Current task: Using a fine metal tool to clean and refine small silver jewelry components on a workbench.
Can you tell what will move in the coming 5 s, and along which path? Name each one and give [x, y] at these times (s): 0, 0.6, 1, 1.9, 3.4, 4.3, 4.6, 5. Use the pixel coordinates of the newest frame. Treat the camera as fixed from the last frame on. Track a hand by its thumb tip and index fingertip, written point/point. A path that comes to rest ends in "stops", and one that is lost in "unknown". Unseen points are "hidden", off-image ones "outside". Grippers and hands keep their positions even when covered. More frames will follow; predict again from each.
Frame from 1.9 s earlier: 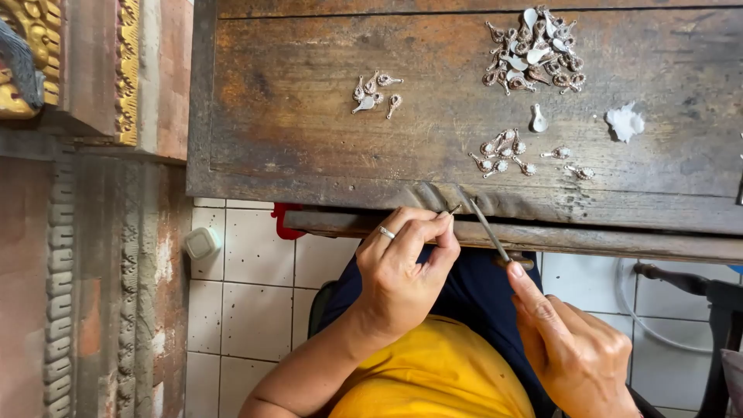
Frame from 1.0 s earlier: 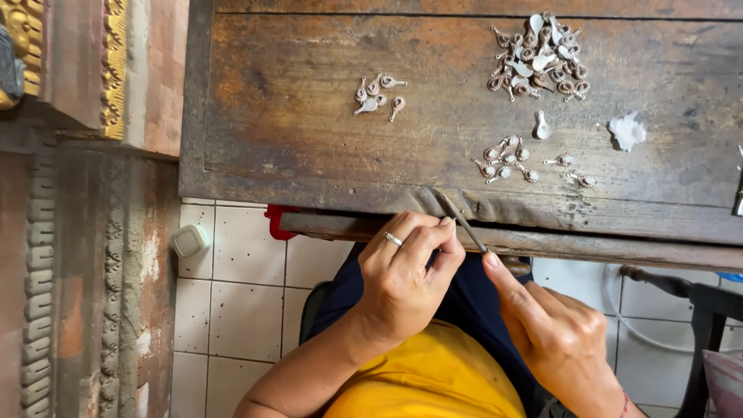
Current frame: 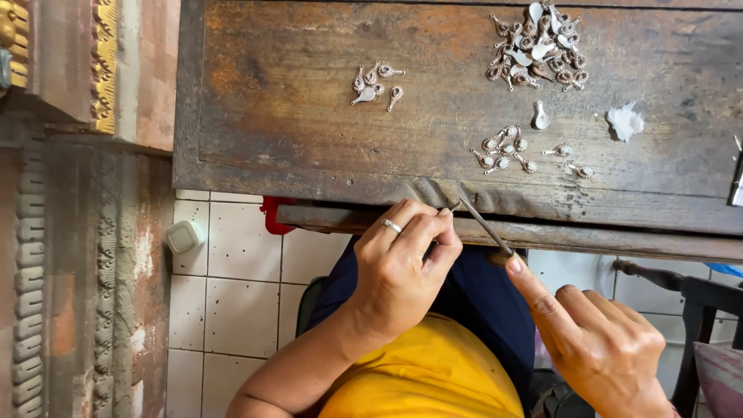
metal file with wooden handle: [506, 251] [499, 250] [497, 250] [500, 249] [484, 250] [498, 179] [490, 166] [473, 236]
small silver jewelry piece: [453, 208] [453, 206] [452, 207] [456, 206] [455, 206] [465, 221] [455, 217] [450, 210]
left hand: [442, 212]/[448, 228] [442, 206]/[444, 237] [441, 206]/[443, 240] [442, 206]/[445, 235] [444, 208]/[449, 234] [463, 230]/[460, 233] [452, 227]/[449, 227] [447, 215]/[443, 222]
right hand: [553, 282]/[514, 259] [544, 283]/[508, 260] [536, 282]/[503, 259] [522, 295]/[508, 251] [514, 286]/[495, 259] [475, 228]/[475, 217] [470, 218]/[470, 213] [491, 282]/[489, 244]

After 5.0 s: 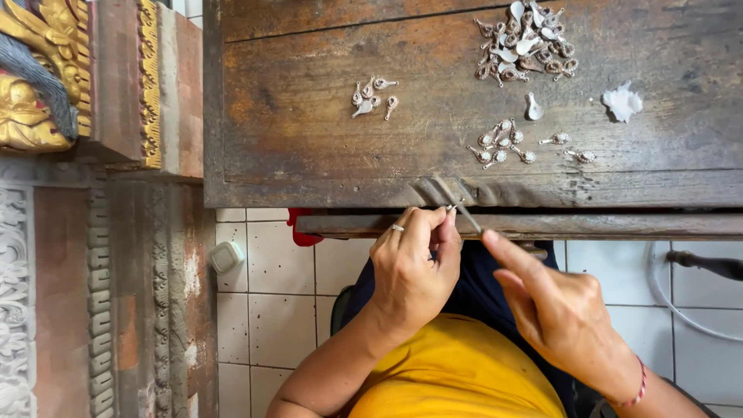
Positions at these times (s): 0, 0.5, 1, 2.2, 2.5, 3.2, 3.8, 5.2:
metal file with wooden handle: [481, 232] [475, 232] [487, 245] [490, 176] [498, 209] [486, 237] [486, 240] [474, 220]
left hand: [448, 214]/[444, 220] [445, 212]/[444, 227] [444, 214]/[441, 234] [456, 228]/[451, 239] [444, 218]/[440, 223] [447, 217]/[443, 228] [442, 218]/[441, 236] [440, 217]/[439, 237]
right hand: [504, 278]/[496, 239] [503, 275]/[484, 244] [518, 293]/[497, 258] [475, 220]/[477, 224] [509, 258]/[521, 211] [509, 279]/[497, 246] [508, 282]/[495, 249] [502, 256]/[481, 227]

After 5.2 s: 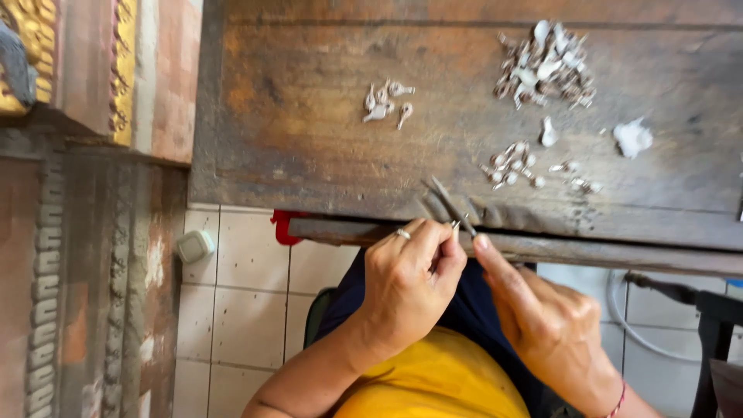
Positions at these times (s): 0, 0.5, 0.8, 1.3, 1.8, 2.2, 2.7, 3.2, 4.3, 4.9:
metal file with wooden handle: [474, 235] [479, 221] [492, 204] [494, 237] [479, 275] [468, 253] [483, 253] [485, 243] [497, 206] [504, 206]
small silver jewelry piece: [457, 223] [458, 233] [454, 243] [456, 232] [465, 224] [467, 224] [465, 225] [464, 225] [467, 230] [461, 233]
left hand: [445, 231]/[443, 252] [442, 243]/[441, 256] [451, 254]/[449, 258] [453, 239]/[446, 251] [459, 230]/[452, 251] [458, 233]/[453, 253] [456, 232]/[450, 251] [455, 231]/[449, 250] [454, 238]/[445, 255] [460, 243]/[456, 253]
right hand: [498, 273]/[482, 244] [468, 252]/[483, 225] [467, 247]/[464, 248] [495, 286]/[512, 244] [499, 314]/[487, 276] [479, 286]/[475, 250] [494, 295]/[492, 255] [504, 288]/[496, 243] [490, 254]/[492, 219] [489, 253]/[500, 213]

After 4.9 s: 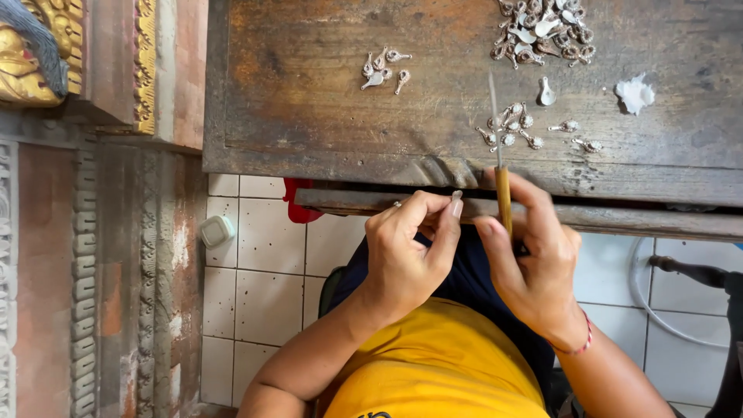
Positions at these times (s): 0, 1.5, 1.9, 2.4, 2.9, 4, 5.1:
metal file with wooden handle: [502, 170] [487, 236] [470, 213] [474, 215] [472, 176] [467, 236] [471, 204]
small silver jewelry piece: [456, 195] [459, 189] [458, 191] [457, 190] [457, 217] [454, 190] [455, 189]
left hand: [455, 205]/[451, 216] [453, 201]/[450, 216] [450, 201]/[441, 218] [447, 203]/[436, 218] [450, 226]/[439, 231] [452, 195]/[451, 215] [450, 195]/[445, 220]
right hand: [486, 218]/[497, 177] [502, 275]/[496, 238] [486, 255]/[482, 216] [493, 265]/[486, 223] [471, 220]/[466, 212] [477, 266]/[475, 240] [487, 249]/[478, 212]

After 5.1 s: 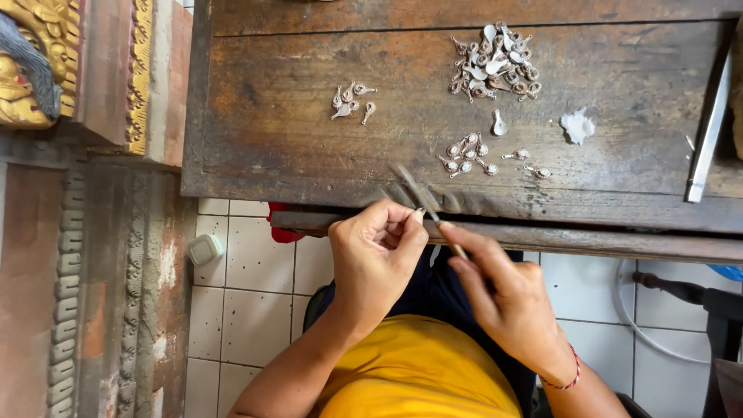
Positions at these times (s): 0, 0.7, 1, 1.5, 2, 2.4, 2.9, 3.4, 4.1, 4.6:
metal file with wooden handle: [440, 224] [461, 206] [446, 205] [440, 216] [440, 217] [446, 222] [438, 229] [449, 231] [452, 246] [438, 227]
small silver jewelry piece: [420, 211] [421, 221] [420, 241] [411, 243] [404, 240] [408, 238] [405, 237] [410, 225] [419, 207] [419, 206]
left hand: [416, 216]/[411, 240] [417, 231]/[410, 244] [420, 247]/[418, 255] [413, 243]/[419, 239] [400, 241]/[404, 232] [393, 238]/[398, 229] [395, 228]/[393, 223] [402, 234]/[413, 231] [419, 212]/[414, 231] [419, 213]/[408, 239]
right hand: [457, 267]/[446, 232] [452, 250]/[453, 214] [437, 245]/[436, 247] [436, 255]/[427, 245] [432, 255]/[428, 244] [441, 266]/[434, 242] [433, 271]/[431, 241] [440, 276]/[432, 241] [464, 279]/[462, 248] [449, 261]/[443, 226]

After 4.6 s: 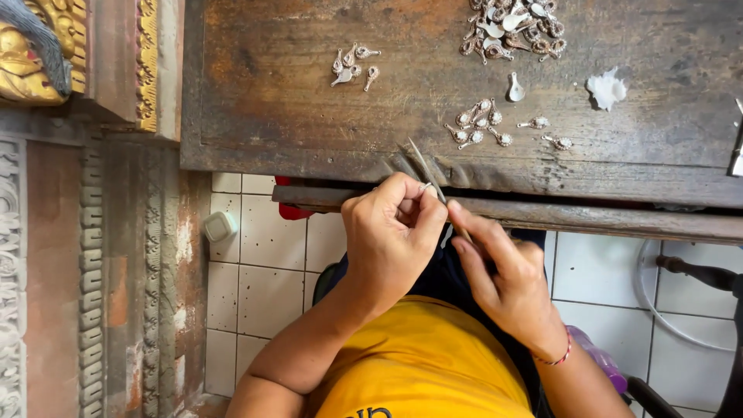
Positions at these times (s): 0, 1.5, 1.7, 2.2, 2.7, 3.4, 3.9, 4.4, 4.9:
metal file with wooden handle: [448, 209] [448, 214] [453, 233] [456, 229] [448, 215] [440, 214] [451, 240] [452, 237] [445, 216]
right hand: [459, 246]/[453, 208] [461, 246]/[455, 213] [463, 266]/[459, 234] [471, 269]/[467, 235] [459, 254]/[456, 218] [453, 259]/[447, 219] [466, 288]/[460, 245] [467, 282]/[460, 244] [457, 264]/[453, 224]

